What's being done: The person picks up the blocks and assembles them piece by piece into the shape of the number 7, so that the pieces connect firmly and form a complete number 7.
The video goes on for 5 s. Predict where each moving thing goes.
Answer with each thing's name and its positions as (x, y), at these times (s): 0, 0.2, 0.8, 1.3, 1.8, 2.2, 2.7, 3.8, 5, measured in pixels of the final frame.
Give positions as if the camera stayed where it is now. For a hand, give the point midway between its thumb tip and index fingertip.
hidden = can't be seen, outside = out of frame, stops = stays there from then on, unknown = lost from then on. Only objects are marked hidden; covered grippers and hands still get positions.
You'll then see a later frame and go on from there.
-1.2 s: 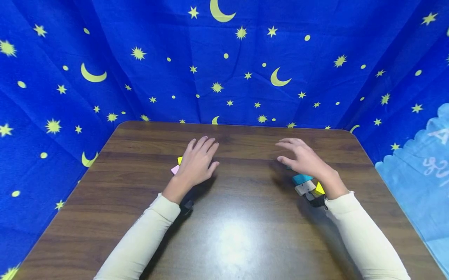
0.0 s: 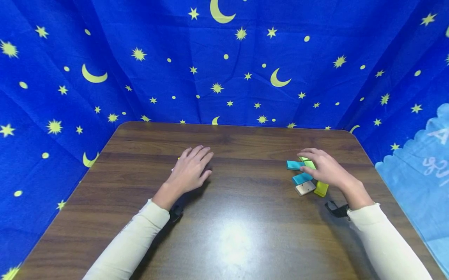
teal rectangular block: (295, 165) (295, 165) (295, 165) (295, 165) (295, 165) (295, 165) (295, 165) (296, 165) (286, 169)
left hand: (210, 162) (206, 163) (187, 167) (179, 164) (183, 166) (217, 159) (261, 159) (291, 166) (287, 169)
right hand: (298, 162) (297, 162) (299, 163) (298, 163) (296, 164) (298, 167) (300, 174) (302, 178) (303, 178)

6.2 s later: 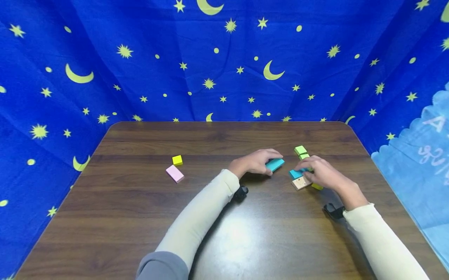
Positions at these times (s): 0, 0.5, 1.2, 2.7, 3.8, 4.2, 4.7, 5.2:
teal rectangular block: (274, 165) (258, 173) (230, 185) (212, 193) stops
teal rectangular block: (298, 173) (298, 173) (298, 173) (295, 173) (295, 172) (293, 171) (290, 167) (273, 163)
left hand: (277, 165) (261, 173) (232, 186) (210, 197) stops
right hand: (298, 172) (298, 173) (298, 173) (296, 172) (293, 172) (291, 171) (288, 166) (271, 161)

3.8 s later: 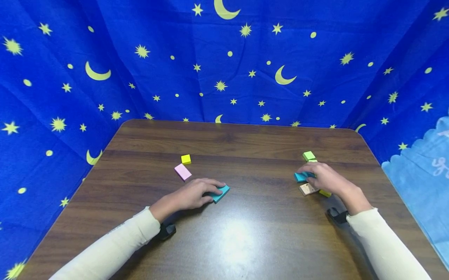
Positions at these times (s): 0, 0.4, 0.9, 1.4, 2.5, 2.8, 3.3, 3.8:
teal rectangular block: (303, 177) (302, 176) (299, 172) (282, 166) (246, 168) (239, 172) (235, 176) (231, 181)
right hand: (301, 176) (300, 176) (296, 171) (280, 164) (244, 168) (237, 172) (231, 175) (228, 180)

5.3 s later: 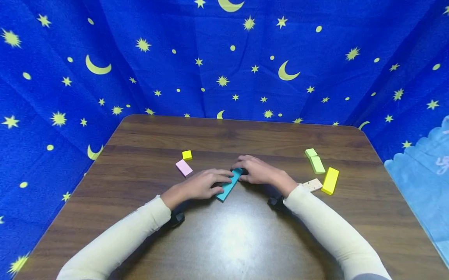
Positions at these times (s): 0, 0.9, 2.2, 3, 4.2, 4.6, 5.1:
right hand: (233, 174) (233, 175) (234, 174) (258, 168) (306, 187) stops

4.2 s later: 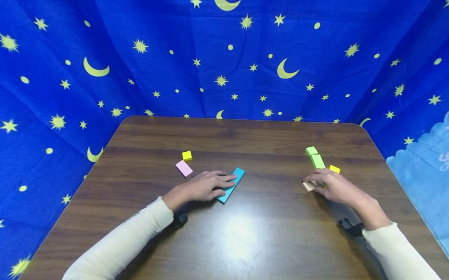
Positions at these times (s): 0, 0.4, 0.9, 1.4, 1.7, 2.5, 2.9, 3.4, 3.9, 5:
beige wooden block with dots: (309, 186) (310, 186) (309, 185) (309, 185) (307, 178) (293, 162) (280, 155) (273, 152) (261, 156) (243, 165)
right hand: (307, 186) (306, 186) (307, 186) (307, 185) (305, 177) (291, 161) (278, 153) (271, 150) (259, 154) (240, 165)

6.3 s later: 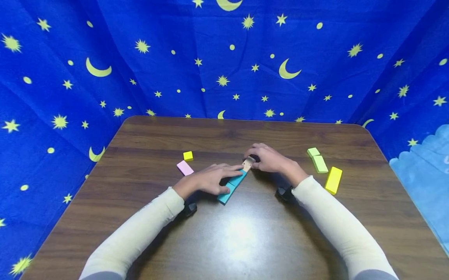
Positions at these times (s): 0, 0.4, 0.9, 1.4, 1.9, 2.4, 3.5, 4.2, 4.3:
long yellow block: (333, 180) (333, 180) (333, 180) (333, 180) (333, 180) (332, 181) (323, 183) (312, 178) (307, 176)
right hand: (247, 163) (246, 165) (246, 167) (291, 167) (328, 177) (333, 183) (321, 186) (312, 179) (308, 176)

